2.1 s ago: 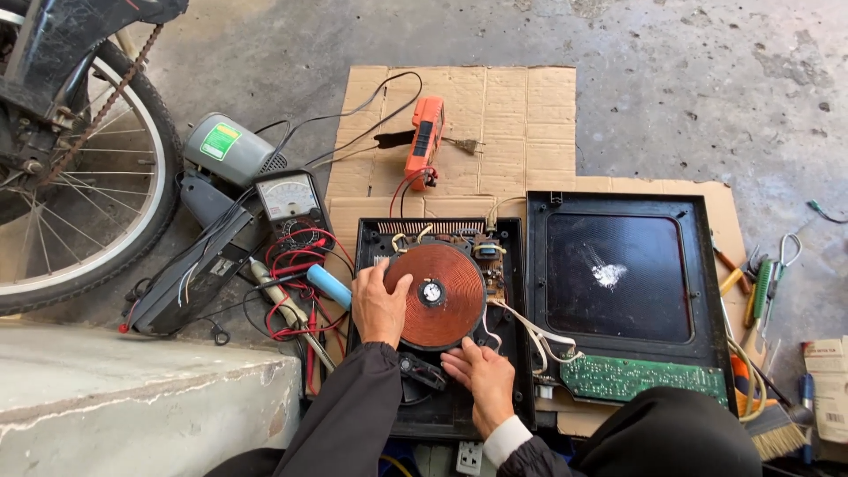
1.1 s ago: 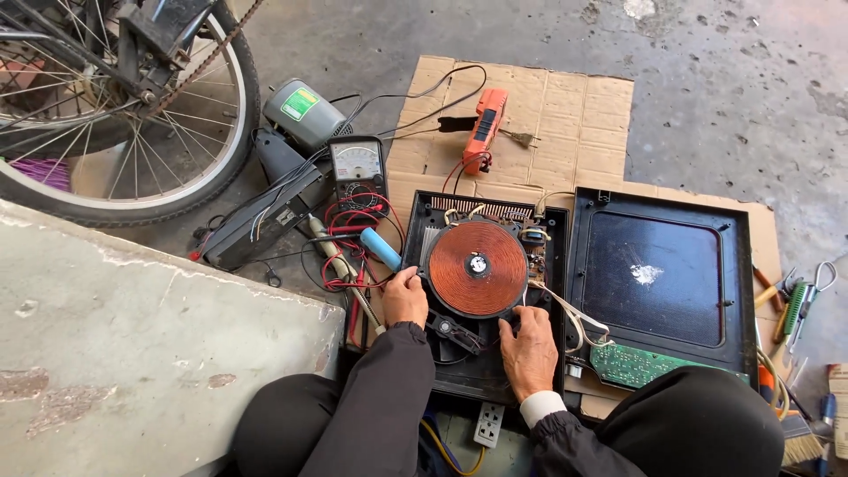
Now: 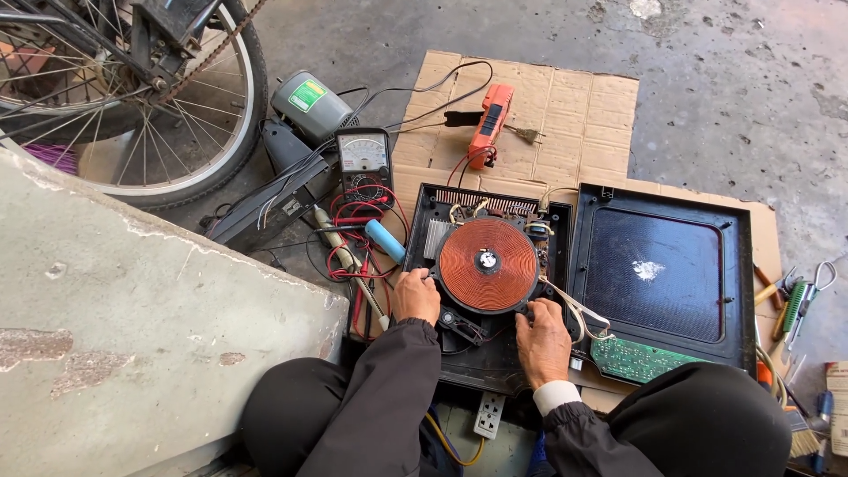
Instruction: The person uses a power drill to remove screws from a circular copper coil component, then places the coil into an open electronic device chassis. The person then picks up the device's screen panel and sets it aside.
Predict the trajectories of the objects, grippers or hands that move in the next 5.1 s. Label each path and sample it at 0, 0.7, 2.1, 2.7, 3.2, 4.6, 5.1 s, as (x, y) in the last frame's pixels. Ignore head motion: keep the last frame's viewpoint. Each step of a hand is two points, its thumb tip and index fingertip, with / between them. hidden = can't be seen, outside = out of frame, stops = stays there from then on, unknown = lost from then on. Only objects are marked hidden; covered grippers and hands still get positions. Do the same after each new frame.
left hand: (426, 279)/(425, 272) (425, 270)/(424, 267) (424, 270)/(429, 270) (427, 268)/(433, 270) (503, 247)/(471, 210) (438, 212)/(448, 202) (449, 227)/(503, 210)
right hand: (516, 318)/(527, 307) (527, 309)/(522, 304) (531, 306)/(521, 305) (534, 306)/(526, 303) (662, 191)/(672, 163) (691, 206)/(699, 182) (715, 232)/(724, 203)

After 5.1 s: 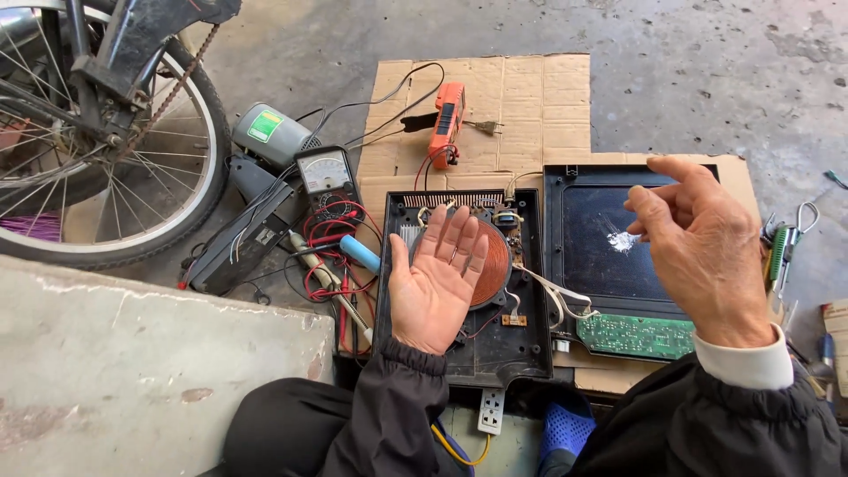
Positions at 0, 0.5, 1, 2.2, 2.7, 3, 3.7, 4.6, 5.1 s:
left hand: (392, 234)/(442, 209) (382, 242)/(419, 247) unknown
right hand: (636, 197)/(643, 167) (516, 329)/(516, 304) (505, 258)/(486, 227) (699, 201)/(689, 199) (681, 199)/(676, 193) (667, 200)/(664, 195) (648, 208)/(645, 208) (657, 213)/(654, 214) (654, 214)/(652, 215)

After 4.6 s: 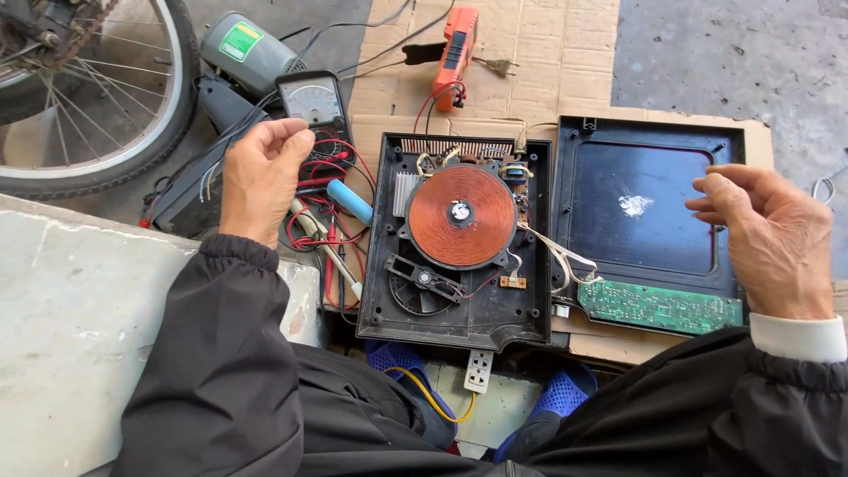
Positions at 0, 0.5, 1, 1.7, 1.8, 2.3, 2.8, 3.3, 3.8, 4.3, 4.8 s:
glass top panel with green circuit board: (648, 221) (648, 221) (648, 221) (648, 221) (648, 221) (662, 229) (716, 206) (704, 198) (593, 195) (591, 192) (598, 190)
left hand: (308, 135)/(308, 128) (308, 133)/(309, 126) (314, 139)/(313, 127) (553, 385)/(553, 377) (548, 383)/(547, 374) (547, 376)/(533, 362) (544, 380)/(522, 360) outside/(746, 163) (700, 247)/(631, 166) (680, 244)/(626, 172) (690, 247)/(646, 179)
right hand: (708, 175)/(701, 177) (703, 177)/(698, 178) (745, 184)/(737, 180) (731, 350)/(708, 357) (727, 345)/(708, 347) (722, 328)/(727, 336) (783, 313)/(784, 314) (697, 339)/(757, 356) (679, 316)/(690, 295) (693, 284)/(710, 276) (694, 281)/(684, 265)

